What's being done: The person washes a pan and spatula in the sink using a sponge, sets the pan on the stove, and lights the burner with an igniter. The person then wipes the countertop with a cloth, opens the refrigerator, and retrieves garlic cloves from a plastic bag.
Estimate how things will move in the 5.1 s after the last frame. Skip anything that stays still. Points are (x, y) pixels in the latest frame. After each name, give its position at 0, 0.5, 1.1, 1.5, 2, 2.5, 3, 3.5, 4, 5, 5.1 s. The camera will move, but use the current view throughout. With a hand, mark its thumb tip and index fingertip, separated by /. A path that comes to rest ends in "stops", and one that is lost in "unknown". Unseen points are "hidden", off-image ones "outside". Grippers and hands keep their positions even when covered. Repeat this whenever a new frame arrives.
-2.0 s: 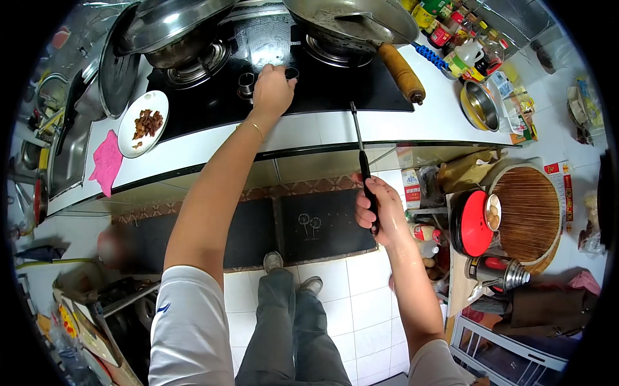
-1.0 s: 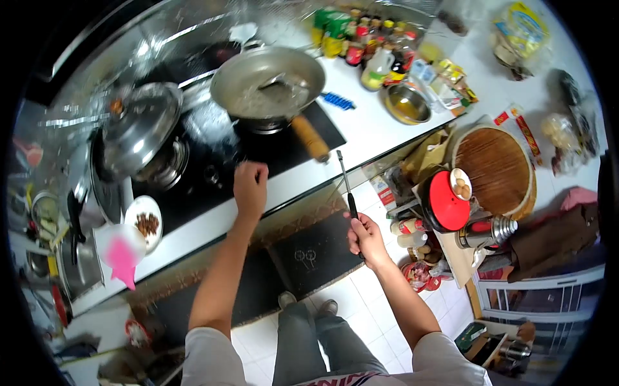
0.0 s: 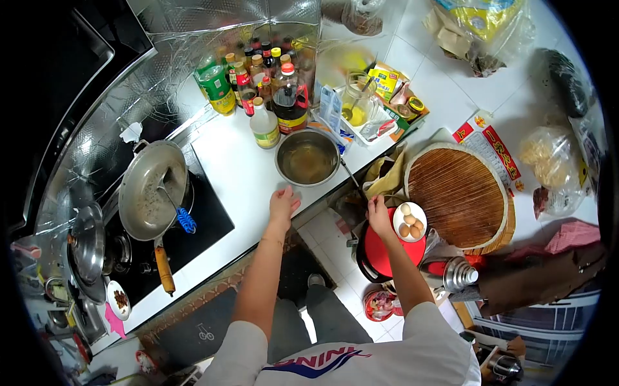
black-handled gas igniter: (356, 183) (344, 181) (315, 159) (308, 157) (305, 156) (315, 161) stops
steel bowl of yellow liquid: (308, 157) (299, 165) (268, 186) stops
pink cleaning cloth: (115, 322) (115, 322) (115, 322) (115, 322) (115, 322) (115, 322) (115, 322) (115, 322) (115, 322) (109, 319) (108, 303)
left hand: (288, 186)/(289, 191) (281, 189)/(279, 188) (247, 211)/(243, 211) (252, 210)/(249, 210) (249, 222)/(250, 218) (204, 293)/(205, 288) (127, 358)/(126, 355) (79, 351)/(79, 349) (84, 341)/(84, 340) (108, 352)/(108, 351) (110, 353)/(111, 351)
right hand: (370, 199)/(371, 200) (358, 186)/(360, 187) (323, 165)/(327, 165) (320, 167)/(321, 164) (308, 164)/(310, 164) (210, 294)/(211, 291) (124, 344)/(124, 342) (73, 340)/(72, 338) (86, 342)/(79, 339) (110, 332)/(104, 323) (106, 314)/(101, 304)

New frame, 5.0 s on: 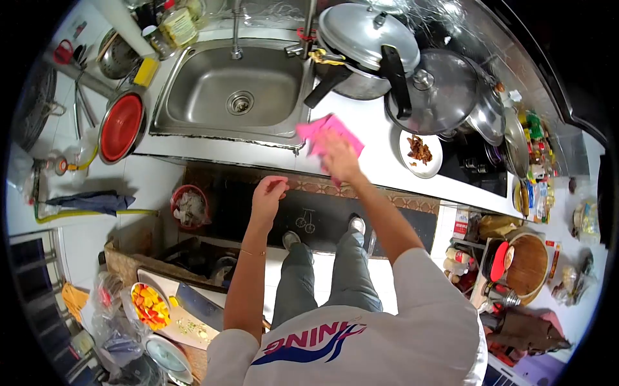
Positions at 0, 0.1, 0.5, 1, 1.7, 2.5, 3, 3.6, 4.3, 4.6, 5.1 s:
steel bowl of yellow liquid: (520, 197) (520, 197) (520, 197) (520, 197) (520, 197) (521, 197) (519, 194) (514, 201) (508, 201) stops
pink cleaning cloth: (329, 138) (361, 124) (374, 152) (444, 188) (485, 201) (507, 216) (521, 210) (514, 172) (503, 132) (508, 166) (504, 137)
left hand: (283, 182)/(286, 180) (290, 187)/(293, 185) (345, 191)/(348, 190) (429, 203)/(429, 203) (490, 229)/(490, 229) (517, 201)/(515, 201) (514, 199)/(514, 201) (508, 214)/(509, 214) (504, 217)/(505, 215) stops
right hand: (323, 156)/(318, 135) (346, 132)/(351, 113) (366, 166)/(371, 146) (442, 200)/(443, 186) (484, 207)/(488, 197) (508, 217)/(510, 209) (522, 215)/(524, 206) (516, 179)/(518, 170) (504, 134)/(504, 128) (512, 168)/(512, 162) (506, 139)/(506, 131)

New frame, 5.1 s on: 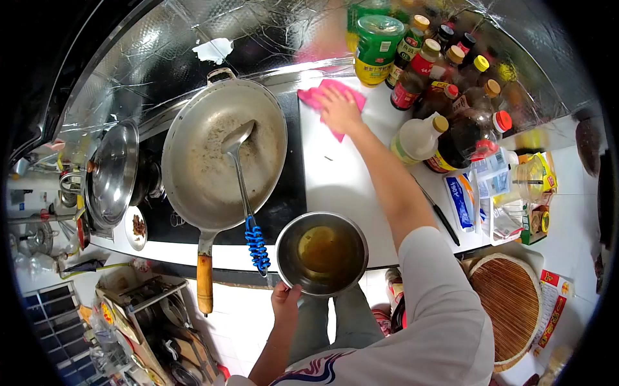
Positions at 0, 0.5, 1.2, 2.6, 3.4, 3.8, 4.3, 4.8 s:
black-handled gas igniter: (436, 208) (436, 208) (436, 208) (436, 208) (436, 208) (436, 208) (450, 222) (451, 223)
steel bowl of yellow liquid: (322, 254) (325, 263) (321, 265) (375, 217) (355, 178) (353, 169) stops
pink cleaning cloth: (332, 103) (357, 204) (347, 186) hidden (366, 274) (420, 246) (429, 224) (423, 228)
left hand: (297, 286)/(297, 281) (298, 293)/(298, 291) (297, 296)/(296, 292) (337, 240)/(336, 243) (325, 202)/(326, 201) (328, 197)/(330, 201) (409, 220)/(412, 207) (412, 223)/(419, 204)
right hand: (323, 109)/(318, 93) (350, 198)/(334, 198) (348, 172)/(329, 171) (324, 265)/(320, 256) (352, 259)/(341, 254) (421, 230)/(422, 213) (451, 247)/(456, 240) (451, 242)/(456, 235)

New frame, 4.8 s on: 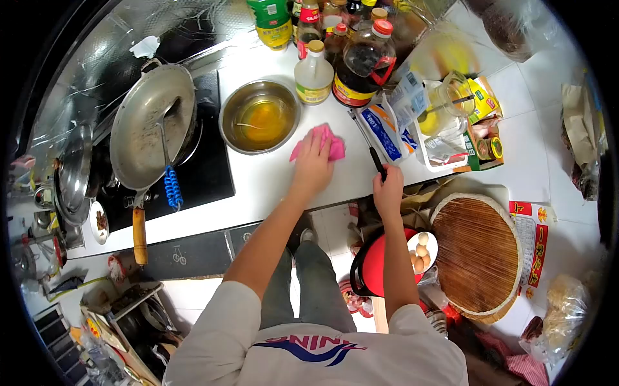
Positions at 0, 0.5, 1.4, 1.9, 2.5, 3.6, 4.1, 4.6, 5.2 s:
black-handled gas igniter: (372, 152) (356, 148) (356, 148) (356, 148) hidden hidden hidden hidden hidden
steel bowl of yellow liquid: (259, 117) (259, 117) (301, 155) (321, 163) (316, 167) stops
pink cleaning cloth: (319, 145) (262, 190) (203, 218) (183, 222) (177, 227) (170, 238) stops
left hand: (329, 158)/(330, 137) (266, 202)/(267, 186) (203, 229)/(206, 216) (181, 235)/(182, 221) (179, 246)/(177, 246) (97, 328)/(92, 314) (134, 380)/(129, 374) outside outside
right hand: (380, 174)/(384, 166) (305, 140)/(313, 136) (335, 176)/(334, 179) (358, 179)/(355, 182) (380, 158)/(384, 159) (101, 307)/(103, 308) (112, 350)/(118, 352) outside outside

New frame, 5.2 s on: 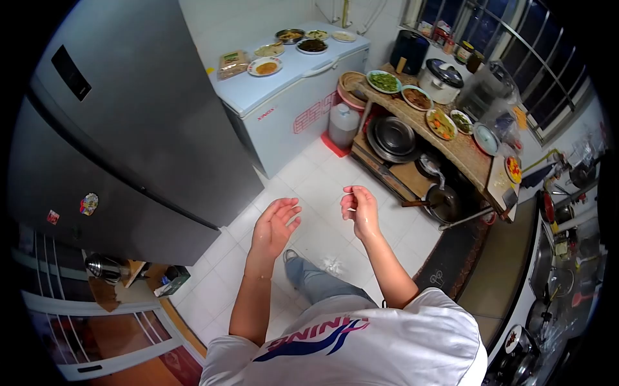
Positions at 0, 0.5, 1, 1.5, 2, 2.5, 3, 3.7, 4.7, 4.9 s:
gray refrigerator door: (145, 111) (145, 111) (145, 111) (158, 89) (149, 84) (132, 120) (170, 145) (207, 134) (225, 114) (225, 114)
clear plastic garlic bag: hidden hidden hidden hidden hidden hidden (154, 188) (233, 177) (239, 166) (240, 166)
left hand: (278, 201)/(288, 203) (209, 151)/(214, 152) (109, 162)/(105, 155) (119, 152)/(113, 141) (119, 156)/(111, 142) (133, 186)/(115, 164) (158, 225)/(162, 216) (237, 185)/(239, 183) (232, 146)/(231, 145) (232, 150)/(232, 147)
right hand: (356, 188)/(347, 191) (276, 153)/(270, 154) (186, 199)/(184, 198) (150, 208)/(148, 206) (136, 184)/(135, 183) (106, 181)/(112, 169) (150, 181)/(165, 175) (223, 163)/(241, 157) (253, 179)/(262, 170) (251, 180)/(261, 171)

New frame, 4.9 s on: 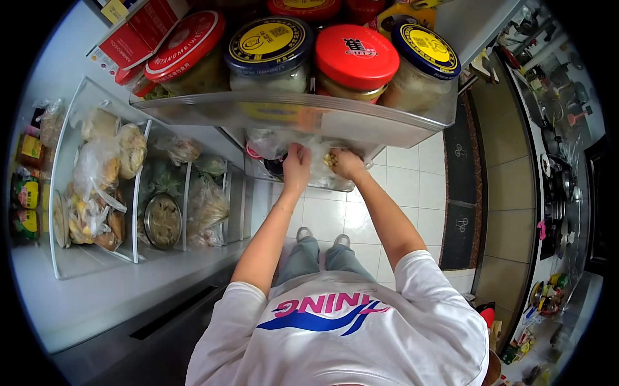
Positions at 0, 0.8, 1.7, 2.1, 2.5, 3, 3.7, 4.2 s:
left hand: (307, 150)/(301, 148) (309, 159)/(306, 160) (317, 159)/(316, 157) (310, 157)/(310, 156) (311, 156)/(311, 157) (312, 159)/(312, 159) (327, 156)/(323, 151) (317, 155)/(312, 150)
right hand: (333, 168)/(333, 153) (336, 171)/(331, 161) (336, 153)/(334, 155) (340, 150)/(333, 153) stops

